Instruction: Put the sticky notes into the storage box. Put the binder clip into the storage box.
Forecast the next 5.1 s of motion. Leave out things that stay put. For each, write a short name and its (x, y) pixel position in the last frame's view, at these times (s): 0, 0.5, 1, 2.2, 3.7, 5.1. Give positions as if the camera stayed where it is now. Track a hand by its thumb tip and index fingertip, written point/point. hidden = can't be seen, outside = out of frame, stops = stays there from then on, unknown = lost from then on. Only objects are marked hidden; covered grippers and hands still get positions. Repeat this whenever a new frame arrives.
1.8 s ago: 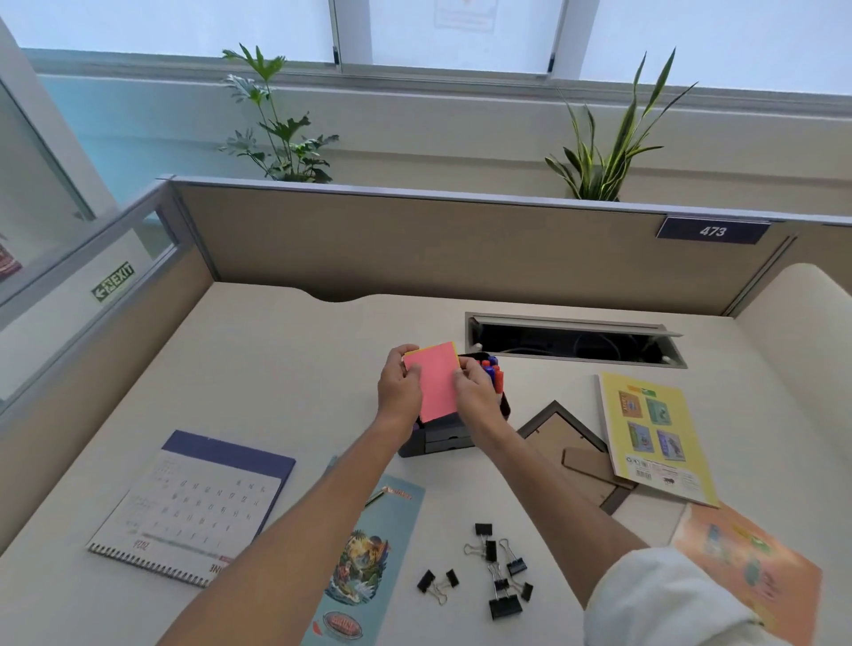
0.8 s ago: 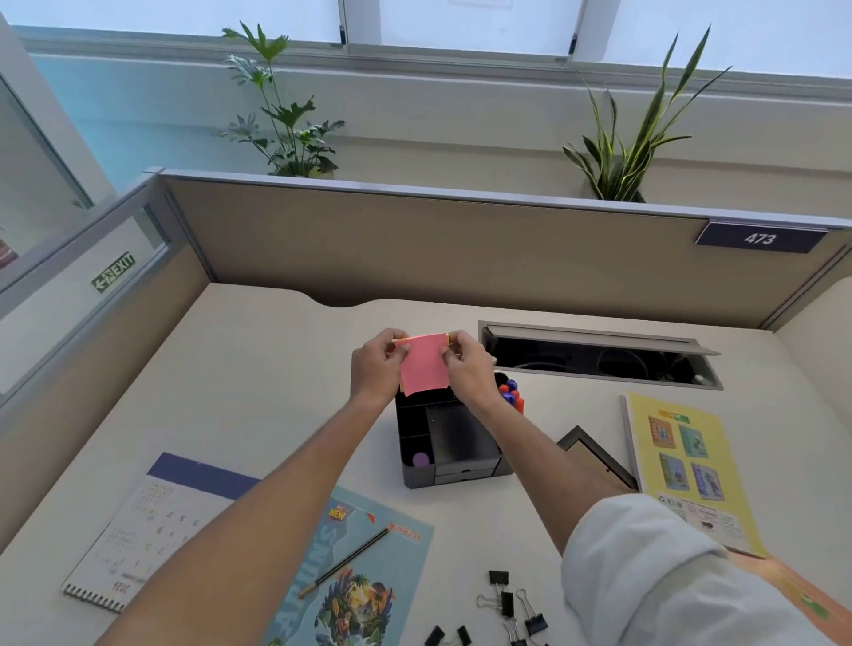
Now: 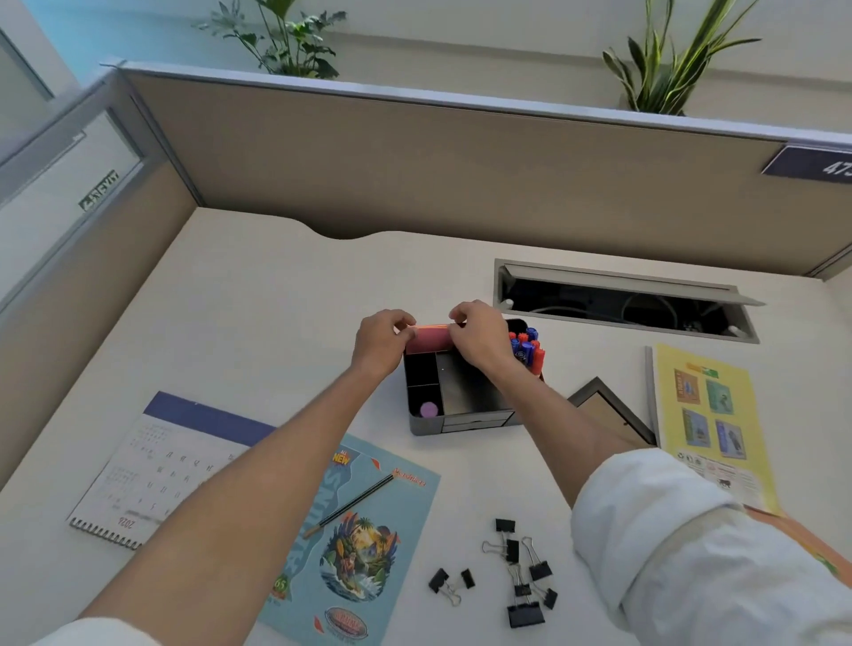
clear plastic drawer: (477, 418) (477, 418) (477, 418) (478, 421) (505, 467) (564, 510)
left hand: (412, 329)/(413, 325) (406, 326)/(403, 325) (419, 388)/(412, 372) (429, 397)/(403, 376) (410, 405)/(385, 392) (452, 570)/(458, 539)
right hand: (455, 322)/(454, 311) (496, 324)/(490, 311) (546, 411)/(541, 402) (471, 417)/(463, 419) (508, 487)/(507, 497) (490, 577)/(484, 553)

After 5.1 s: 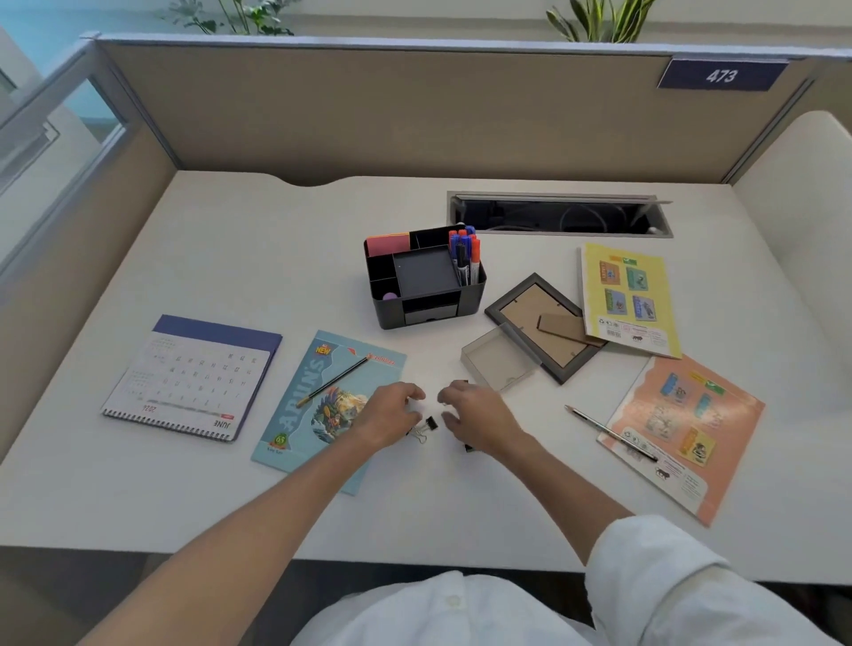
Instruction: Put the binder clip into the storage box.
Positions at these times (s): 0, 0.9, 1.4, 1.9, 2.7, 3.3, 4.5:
black binder clip: hidden (424, 398) (491, 359) (487, 360) (480, 361) stops
small black binder clip: (431, 424) hidden hidden hidden hidden (434, 368) (487, 369)
black binder clip: hidden (455, 394) (510, 367) (514, 368) (520, 370) stops
black binder clip: (466, 401) (466, 401) (466, 401) (466, 401) (464, 395) (462, 389) (507, 369)
left hand: (416, 412)/(421, 393) (423, 400)/(429, 389) (493, 359)/(488, 354) (484, 363)/(485, 350) (447, 392)/(474, 375) (422, 375)/(429, 362) (439, 402)/(449, 383)
right hand: (445, 409)/(441, 397) (470, 405)/(467, 403) (522, 379)/(521, 380) (522, 367)/(519, 366) (473, 424)/(471, 415) (470, 404)/(473, 397) (513, 419)/(511, 417)

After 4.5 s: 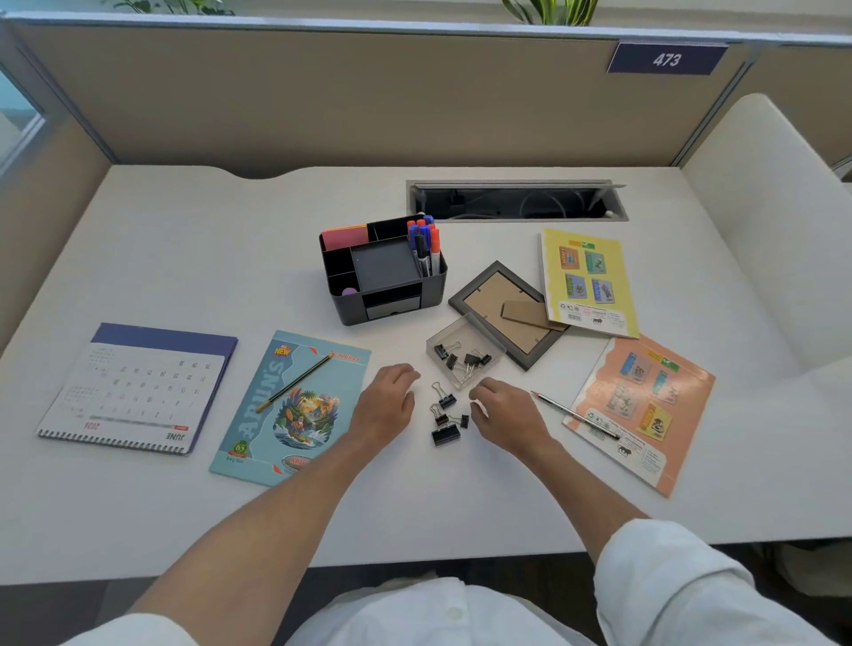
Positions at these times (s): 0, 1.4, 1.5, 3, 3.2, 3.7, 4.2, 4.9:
black binder clip: (447, 401) (447, 401) (447, 401) (435, 393) (453, 359) (466, 363) hidden hidden
small black binder clip: (441, 420) (424, 415) hidden hidden (393, 424) (393, 424) (389, 422) (422, 367)
small black binder clip: (465, 421) (471, 401) (471, 375) hidden hidden hidden hidden hidden
large black binder clip: (445, 434) (445, 434) (445, 434) (418, 391) (436, 354) (457, 343) stops
left hand: (405, 396)/(414, 377) (404, 412)/(425, 400) (401, 416)/(422, 401) (414, 402)/(417, 389) (428, 370)/(432, 355) (454, 355)/(452, 328) (399, 423)/(387, 404) (422, 374)/(422, 365)
right hand: (480, 409)/(477, 407) (475, 405)/(468, 396) (476, 386)/(471, 379) (447, 404)/(440, 400) (464, 376)/(456, 369) (478, 366)/(472, 356) (435, 399)/(426, 395) (452, 387)/(443, 381)

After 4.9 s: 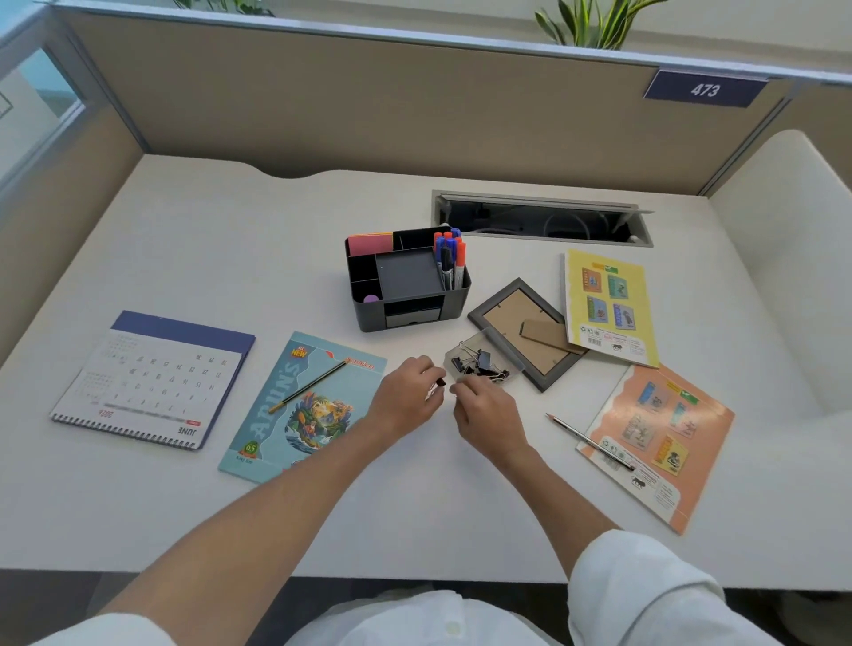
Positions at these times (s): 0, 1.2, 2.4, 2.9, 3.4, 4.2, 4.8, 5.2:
clear plastic drawer: (478, 361) (474, 365) (421, 340) (421, 337) (438, 331) (416, 326) (417, 319) (411, 310)
left hand: (438, 388)/(439, 379) (475, 400)/(459, 339) (387, 283)/(383, 261) (386, 285)/(383, 266) stops
right hand: (467, 404)/(459, 397) (497, 370)/(493, 364) (443, 355)/(442, 358) (445, 347)/(443, 350) (457, 324)/(454, 332) (437, 303)/(434, 318) (444, 303)/(412, 309) (448, 280)/(409, 283)

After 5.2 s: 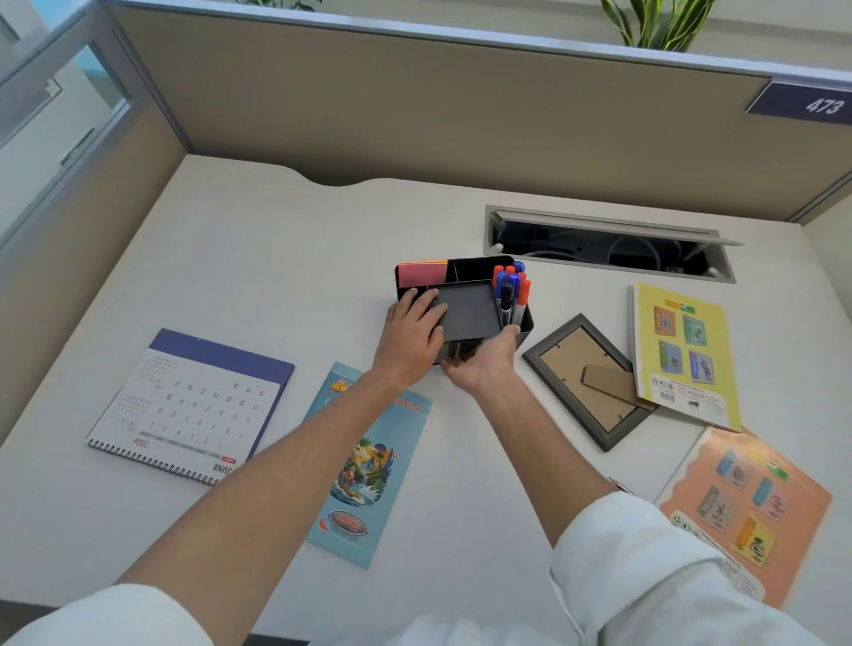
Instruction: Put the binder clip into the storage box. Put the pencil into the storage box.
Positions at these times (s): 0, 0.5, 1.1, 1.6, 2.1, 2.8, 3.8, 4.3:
black and gold pencil: (376, 441) (376, 441) (376, 441) (369, 441) (365, 423) (430, 355) (420, 291) (419, 285)
black and silver pencil: (620, 486) (620, 486) (641, 505) (610, 478) (475, 437) (431, 346) (424, 289) (423, 285)
left hand: (436, 325)/(439, 304) (425, 350)/(421, 325) (410, 440)/(415, 409) (353, 437)/(353, 405) (347, 423)/(352, 410) (420, 366)/(431, 348) (383, 309)/(383, 295) (391, 298)/(386, 289)
right hand: (509, 322)/(463, 319) (527, 375)/(514, 383) (635, 495)/(645, 480) (622, 483)/(611, 480) (466, 428)/(462, 419) (425, 342)/(429, 330) (418, 279)/(424, 265) (564, 240)/(549, 243)

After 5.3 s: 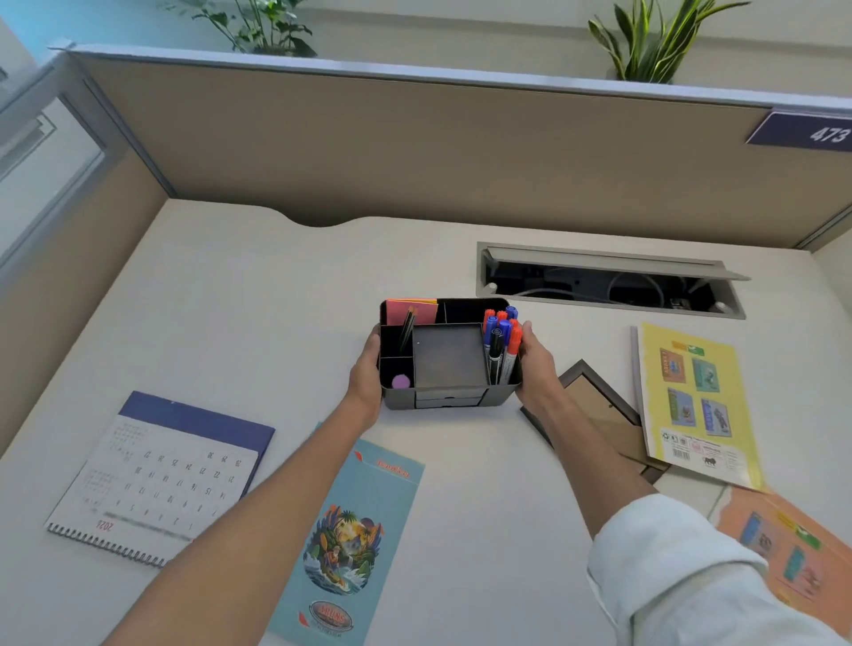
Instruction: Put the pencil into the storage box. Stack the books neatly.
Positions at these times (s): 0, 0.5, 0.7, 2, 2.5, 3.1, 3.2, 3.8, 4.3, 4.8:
black desk organizer: (449, 354) (424, 281) (416, 258) (410, 244) stops
left hand: (380, 335)/(400, 326) (366, 257)/(388, 259) (363, 233)/(383, 236) (336, 228)/(358, 233) (310, 322)/(333, 318) (399, 410)/(425, 414) (426, 415)/(449, 420) (587, 431)/(597, 426) (655, 389)/(636, 354) (650, 383)/(650, 377)
right hand: (524, 324)/(497, 332) (495, 252)/(466, 256) (485, 231)/(457, 239) (487, 214)/(459, 220) (560, 342)/(532, 338) (670, 528)/(646, 514) (702, 547)/(676, 530) (762, 490)/(760, 479) (735, 416)/(756, 406) (714, 408)/(744, 412)

